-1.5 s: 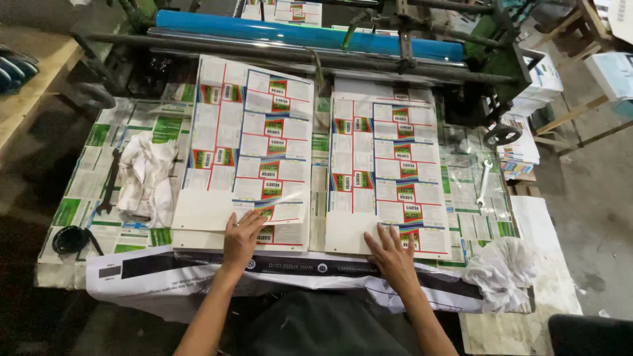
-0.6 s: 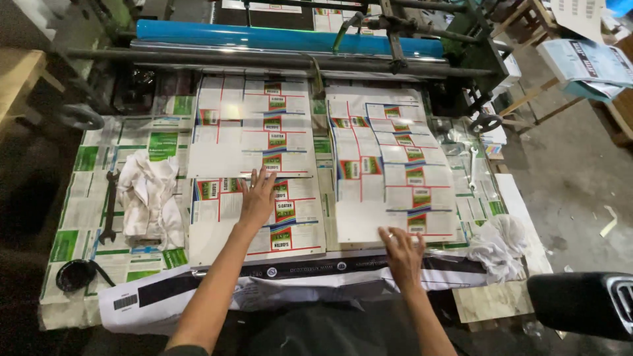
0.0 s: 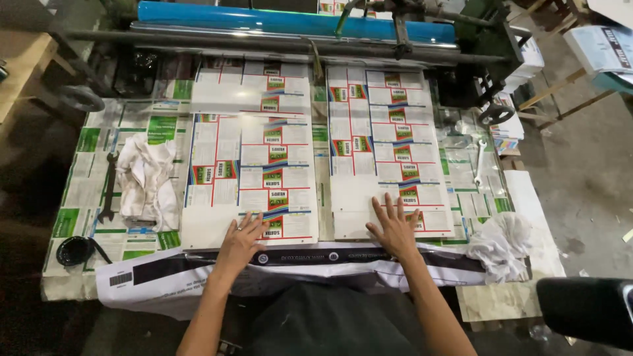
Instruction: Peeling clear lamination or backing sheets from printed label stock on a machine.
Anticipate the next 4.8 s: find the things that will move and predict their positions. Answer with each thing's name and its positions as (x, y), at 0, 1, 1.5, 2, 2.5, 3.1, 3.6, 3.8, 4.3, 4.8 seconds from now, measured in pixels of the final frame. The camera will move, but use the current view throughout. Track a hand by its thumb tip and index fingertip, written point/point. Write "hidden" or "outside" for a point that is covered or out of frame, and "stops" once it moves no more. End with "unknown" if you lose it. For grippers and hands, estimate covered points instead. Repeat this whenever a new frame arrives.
printed label sheet: (251, 178) (253, 157) (255, 133) (256, 122) (255, 109) (270, 81) (270, 81) hidden hidden hidden
printed label sheet: hidden hidden (271, 223) (271, 223) (271, 223) (271, 223) (280, 165) (283, 171) (271, 153) (256, 130)
printed label sheet: (384, 136) (393, 96) (393, 96) hidden hidden hidden hidden hidden hidden hidden
printed label sheet: hidden (391, 193) (391, 170) (391, 154) (397, 155) (394, 138) (392, 130) (392, 116) (389, 87) (389, 87)
printed label sheet: hidden hidden hidden hidden hidden hidden (408, 213) (408, 213) (408, 213) (396, 160)
left hand: (264, 251)/(267, 224) (266, 238)/(268, 217) (263, 210)/(266, 191) (263, 192)/(267, 174) (268, 180)/(262, 156) (276, 252)/(274, 219) (272, 239)/(275, 221) (269, 232)/(272, 213) (271, 232)/(270, 212) (269, 200)/(269, 182)
right hand: (367, 225)/(375, 198) (367, 238)/(371, 200) (388, 229)/(384, 223) (388, 225)/(388, 222) (385, 226)/(381, 210) (363, 231)/(372, 204) (364, 198)/(372, 172) (362, 188)/(371, 160) (378, 239)/(374, 215) (390, 221)/(391, 217)

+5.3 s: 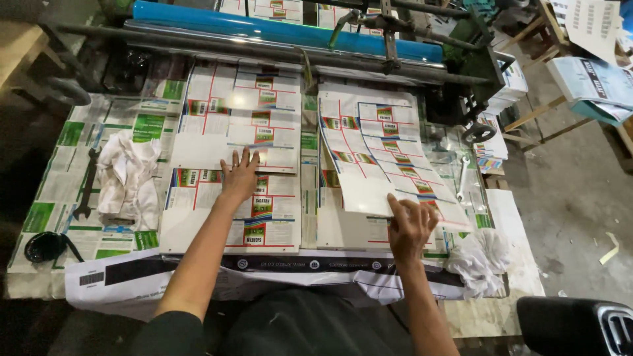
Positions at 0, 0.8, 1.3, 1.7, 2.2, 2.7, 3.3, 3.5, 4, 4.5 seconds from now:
printed label sheet: (239, 114) (253, 79) (253, 79) hidden hidden hidden hidden hidden hidden hidden
printed label sheet: (232, 211) (232, 211) (242, 163) (247, 165) (249, 147) (244, 134) (239, 112) (247, 92) (247, 92) hidden
printed label sheet: hidden hidden hidden hidden hidden (235, 218) (235, 218) (235, 218) (235, 218) (248, 162)
printed label sheet: (388, 158) (379, 146) (374, 137) (375, 127) (374, 99) (374, 99) hidden hidden hidden hidden
printed label sheet: hidden hidden (378, 218) (378, 218) (378, 218) (377, 172) (378, 167) (373, 166) (374, 145) (371, 133)
left hand: (254, 176)/(256, 153) (260, 258)/(258, 219) (255, 245)/(261, 231) (241, 222)/(246, 198) (258, 226)/(263, 204) (258, 205)/(263, 187) (261, 181)/(259, 159) (264, 210)/(259, 187) (255, 250)/(257, 222) (247, 242)/(251, 221)
right hand: (395, 215)/(391, 196) (346, 241)/(357, 214) (346, 217)/(355, 191) (344, 205)/(355, 179) (358, 249)/(353, 222) (363, 235)/(371, 235) (370, 238)/(363, 223) (348, 259)/(355, 234) (344, 230)/(355, 204) (341, 204)/(351, 179)

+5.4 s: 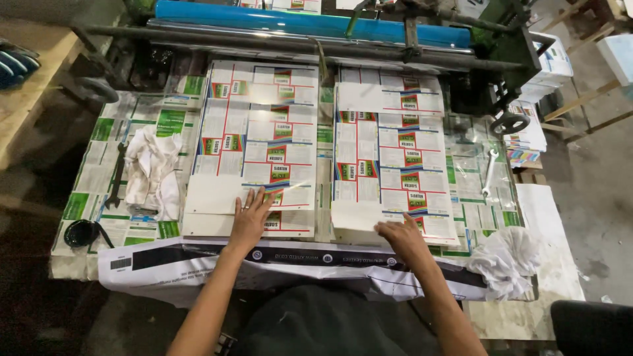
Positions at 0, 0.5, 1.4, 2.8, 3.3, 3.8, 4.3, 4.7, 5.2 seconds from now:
printed label sheet: (256, 135) (255, 120) (260, 84) hidden hidden hidden hidden hidden hidden
printed label sheet: (249, 225) (249, 225) (249, 225) (254, 143) (252, 132) (243, 124) (245, 94) (245, 94) hidden
printed label sheet: hidden hidden hidden hidden hidden (234, 209) (234, 209) (234, 209) (251, 158)
printed label sheet: (391, 175) (391, 151) (388, 149) (391, 94) (391, 94) hidden hidden hidden hidden
printed label sheet: hidden hidden hidden (391, 189) (392, 171) (390, 163) (391, 162) (389, 143) (391, 129)
left hand: (268, 212)/(273, 194) (270, 186)/(274, 166) (278, 244)/(275, 205) (272, 226)/(277, 207) (276, 210)/(280, 194) (279, 187)/(282, 171) (281, 207)/(277, 184) (273, 248)/(274, 211) (267, 242)/(272, 218)
right hand: (387, 239)/(373, 225) (393, 212)/(391, 205) (360, 235)/(369, 208) (365, 253)/(366, 213) (372, 234)/(378, 235) (379, 229)/(380, 225) (372, 243)/(368, 226) (359, 235)/(369, 209) (359, 201)/(372, 175)

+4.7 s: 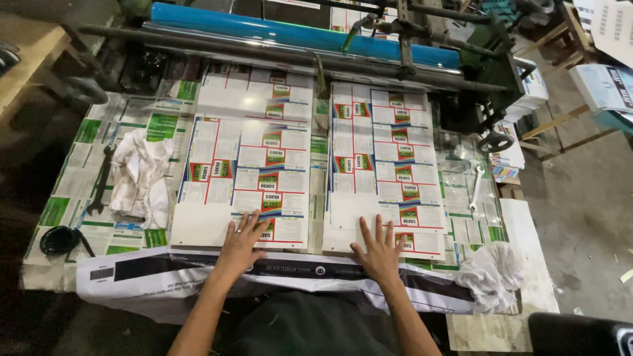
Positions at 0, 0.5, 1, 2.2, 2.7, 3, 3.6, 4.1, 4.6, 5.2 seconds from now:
printed label sheet: (244, 181) (250, 164) (253, 157) (247, 127) (260, 103) (260, 103) hidden hidden hidden hidden
printed label sheet: hidden hidden hidden (250, 209) (250, 209) (250, 209) (272, 171) (258, 167) (247, 151) (255, 141)
printed label sheet: (383, 155) (384, 142) (386, 121) hidden hidden hidden hidden hidden hidden hidden
printed label sheet: hidden (391, 209) (391, 209) (384, 173) (389, 169) (387, 162) (396, 130) (396, 130) hidden hidden
printed label sheet: hidden hidden hidden hidden hidden hidden (387, 217) (390, 198) (385, 180) (388, 187)
left hand: (266, 256)/(268, 219) (260, 250)/(265, 225) (251, 222)/(254, 209) (264, 193)/(269, 175) (269, 245)/(261, 208) (263, 257)/(262, 217) (257, 226)/(262, 211) (258, 236)/(265, 216) (263, 220)/(266, 203) (263, 201)/(268, 184)
right hand: (352, 244)/(363, 218) (352, 211)/(364, 186) (345, 257)/(357, 218) (383, 223)/(381, 209) (351, 253)/(360, 227) (346, 243)/(358, 217) (348, 215)/(362, 187) (370, 245)/(364, 237) (359, 252)/(364, 233) (348, 269)/(359, 241)

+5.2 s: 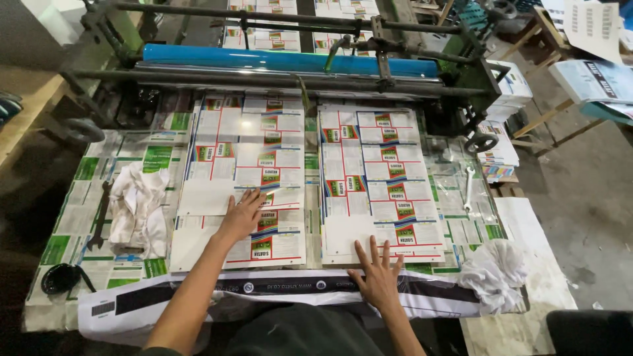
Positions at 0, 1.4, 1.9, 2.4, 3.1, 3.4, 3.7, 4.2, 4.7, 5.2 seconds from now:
printed label sheet: (245, 150) (255, 93) hidden hidden hidden hidden hidden hidden hidden hidden
printed label sheet: (239, 240) (246, 173) (238, 167) (236, 150) (244, 136) (243, 108) (243, 108) (243, 108) hidden hidden
printed label sheet: hidden hidden hidden (231, 220) (231, 220) (231, 220) (231, 220) (231, 220) (258, 175) (241, 166)
printed label sheet: (377, 183) (370, 114) (370, 114) hidden hidden hidden hidden hidden hidden hidden
printed label sheet: hidden (381, 208) (379, 173) (372, 173) (375, 174) (373, 157) (368, 143) (375, 122) (375, 122) hidden
printed label sheet: hidden hidden hidden hidden hidden hidden (378, 221) (378, 221) (386, 190) (381, 174)
left hand: (260, 210)/(264, 194) (258, 247)/(263, 228) (260, 245)/(261, 223) (261, 224)/(263, 204) (260, 195)/(263, 173) (270, 200)/(266, 178) (272, 262)/(266, 223) (263, 261)/(264, 231) (258, 251)/(263, 232) (263, 249)/(266, 237)
right hand: (350, 270)/(357, 242) (341, 233)/(351, 197) (369, 236)/(363, 226) (361, 255)/(359, 237) (352, 264)/(358, 237) (349, 248)/(358, 221) (347, 225)/(356, 198) (345, 217)/(355, 187) (363, 245)/(357, 231) (361, 255)/(359, 237)

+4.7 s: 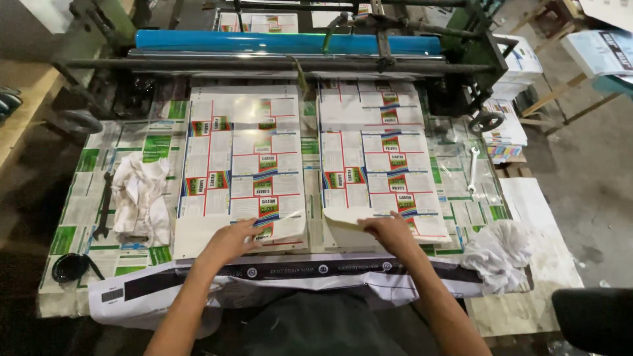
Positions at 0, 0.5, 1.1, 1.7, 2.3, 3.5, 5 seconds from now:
printed label sheet: (242, 170) (227, 162) (235, 144) (237, 110) (237, 110) hidden hidden
printed label sheet: hidden hidden (216, 207) (216, 207) (216, 207) (227, 170) (225, 134)
printed label sheet: (380, 181) (374, 165) (374, 163) (369, 142) (368, 143) (360, 86) hidden
printed label sheet: hidden hidden hidden hidden (383, 222) (378, 166) (373, 162)
left hand: (258, 246)/(262, 227) (263, 245)/(266, 233) (263, 216)/(267, 206) (269, 211)/(267, 191) (257, 260)/(258, 230) (256, 253)/(264, 236) (267, 191)/(264, 175)
right hand: (363, 237)/(356, 223) (361, 247)/(359, 229) (350, 252)/(358, 224) (347, 226)/(353, 200) (345, 207)/(352, 180) (365, 243)/(360, 231) (353, 242)/(358, 216)

